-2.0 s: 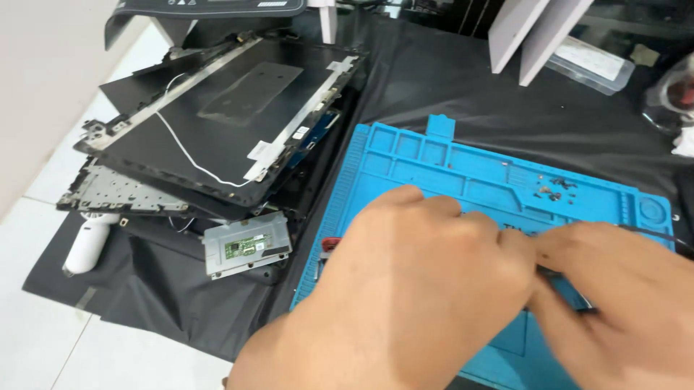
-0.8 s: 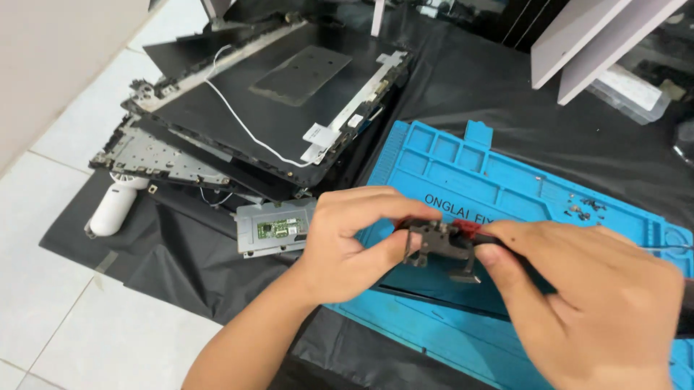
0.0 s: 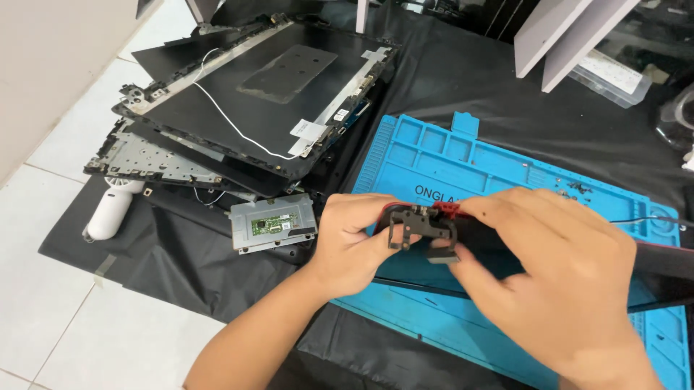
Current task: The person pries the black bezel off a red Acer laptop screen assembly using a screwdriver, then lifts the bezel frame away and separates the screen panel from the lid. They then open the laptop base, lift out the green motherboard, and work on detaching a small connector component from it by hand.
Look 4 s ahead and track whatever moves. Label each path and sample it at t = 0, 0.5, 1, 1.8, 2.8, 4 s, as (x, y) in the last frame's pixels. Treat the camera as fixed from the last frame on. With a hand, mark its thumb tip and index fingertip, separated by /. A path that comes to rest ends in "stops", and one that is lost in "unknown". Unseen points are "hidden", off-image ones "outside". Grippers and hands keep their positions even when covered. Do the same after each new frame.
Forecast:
Acer laptop screen assembly with black bezel and red lid: (483, 258) (468, 246) (460, 248) stops
left hand: (415, 232)/(417, 225) (426, 228)/(423, 210) (422, 225)/(424, 208) (432, 236)/(424, 216) (443, 247)/(425, 225) (412, 222)/(425, 212)
right hand: (462, 237)/(471, 209) (467, 226)/(470, 199) (469, 220)/(470, 201) (474, 202)/(488, 202) (469, 227)/(470, 204) (474, 234)/(489, 207)

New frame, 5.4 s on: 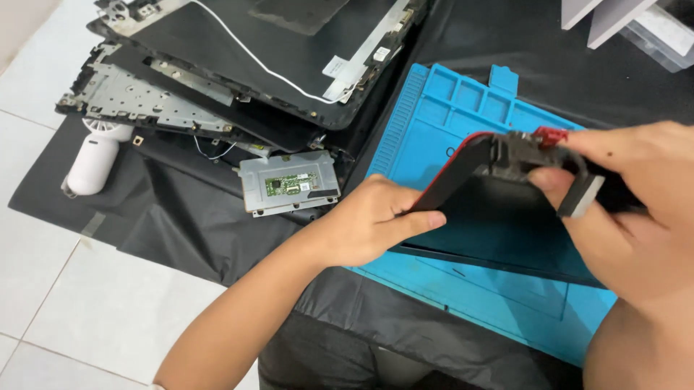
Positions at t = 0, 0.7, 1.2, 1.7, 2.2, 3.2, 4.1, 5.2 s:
Acer laptop screen assembly with black bezel and red lid: (510, 217) (499, 206) (520, 224) (536, 239) (539, 233) (518, 229) (479, 258) (450, 257)
left hand: (438, 222)/(402, 230) (433, 197)/(428, 221) (439, 218)/(408, 231) (430, 246)/(449, 240) (459, 309)/(476, 302) (474, 292)/(501, 271) (517, 349)/(550, 328) (505, 346)/(533, 329)
right hand: (535, 180)/(569, 153) (409, 315)/(420, 296) (455, 303)/(461, 307) (474, 330)/(486, 325) (494, 322)/(506, 317) (648, 313)/(649, 307) (604, 349)/(612, 347) (578, 228)/(565, 237)

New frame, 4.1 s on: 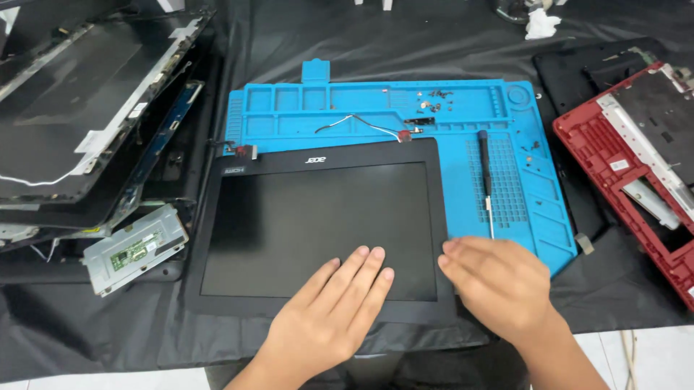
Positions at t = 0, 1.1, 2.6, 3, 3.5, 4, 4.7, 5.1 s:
Acer laptop screen assembly with black bezel and red lid: (323, 230) (327, 237) (321, 238) (329, 228) (339, 226) stops
red laptop base with metal keyboard plate: (642, 173) (642, 173) (642, 173) (642, 173) (642, 173) (642, 173) outside outside
left hand: (365, 297)/(379, 267) (370, 298)/(386, 271) (377, 306)/(386, 281) (388, 297)/(396, 272) (406, 303)/(407, 265) (430, 315)/(421, 272) (413, 315)/(408, 280) (422, 311)/(416, 276)
right hand: (448, 260)/(448, 257) (426, 158)/(421, 170) (348, 195)/(334, 175) (373, 149)/(373, 134) (392, 142)/(401, 125) (523, 201)/(537, 152) (652, 238)/(679, 246) outside

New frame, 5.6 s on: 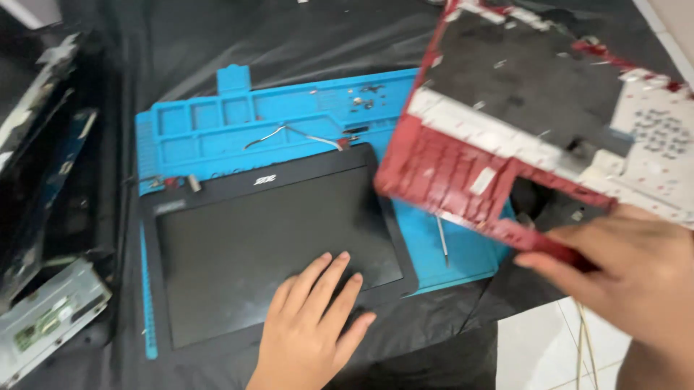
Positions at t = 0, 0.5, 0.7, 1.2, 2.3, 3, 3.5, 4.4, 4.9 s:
red laptop base with metal keyboard plate: (542, 135) (338, 258) (280, 288) (271, 277) (274, 157) (269, 243) (283, 245) (271, 251) (271, 251)
left hand: (367, 316)/(353, 278) (223, 376)/(225, 358) outside/(182, 369) (165, 378)/(173, 340) (53, 252)/outside (157, 370)/(155, 355) (227, 374)/(207, 336) (390, 307)/(378, 239) (312, 372)/(292, 319)
right hand: (529, 254)/(557, 231) (364, 380)/(372, 354) outside/(327, 383) (304, 388)/(312, 358) (389, 143)/(434, 103) (413, 261)/(406, 254) (395, 312)/(394, 267) (371, 164)/(344, 148) (373, 156)/(346, 149)

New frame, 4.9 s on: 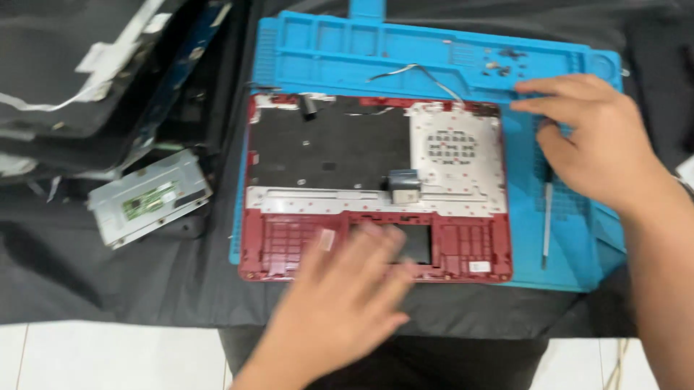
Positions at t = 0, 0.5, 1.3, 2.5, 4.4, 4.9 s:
left hand: (405, 317)/(411, 260) (345, 288)/(300, 201) (341, 286)/(295, 203) (350, 286)/(311, 205) unknown
right hand: (546, 128)/(520, 110) (295, 109)/(266, 72) (278, 156)/(271, 107) (555, 147)/(582, 148) outside unknown

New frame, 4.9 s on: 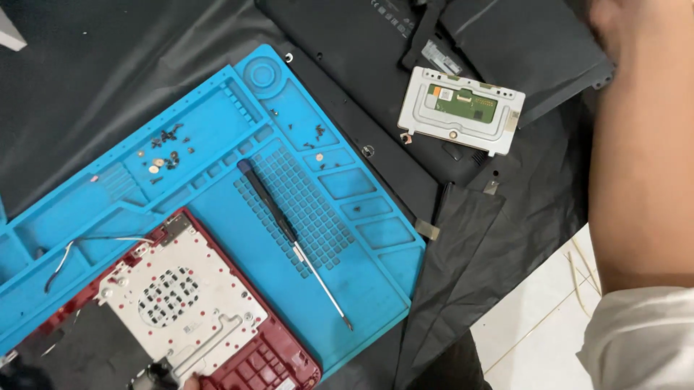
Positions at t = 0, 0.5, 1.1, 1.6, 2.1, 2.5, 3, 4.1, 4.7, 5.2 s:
green motherboard: hidden hidden hidden hidden hidden (146, 313) outside outside outside outside

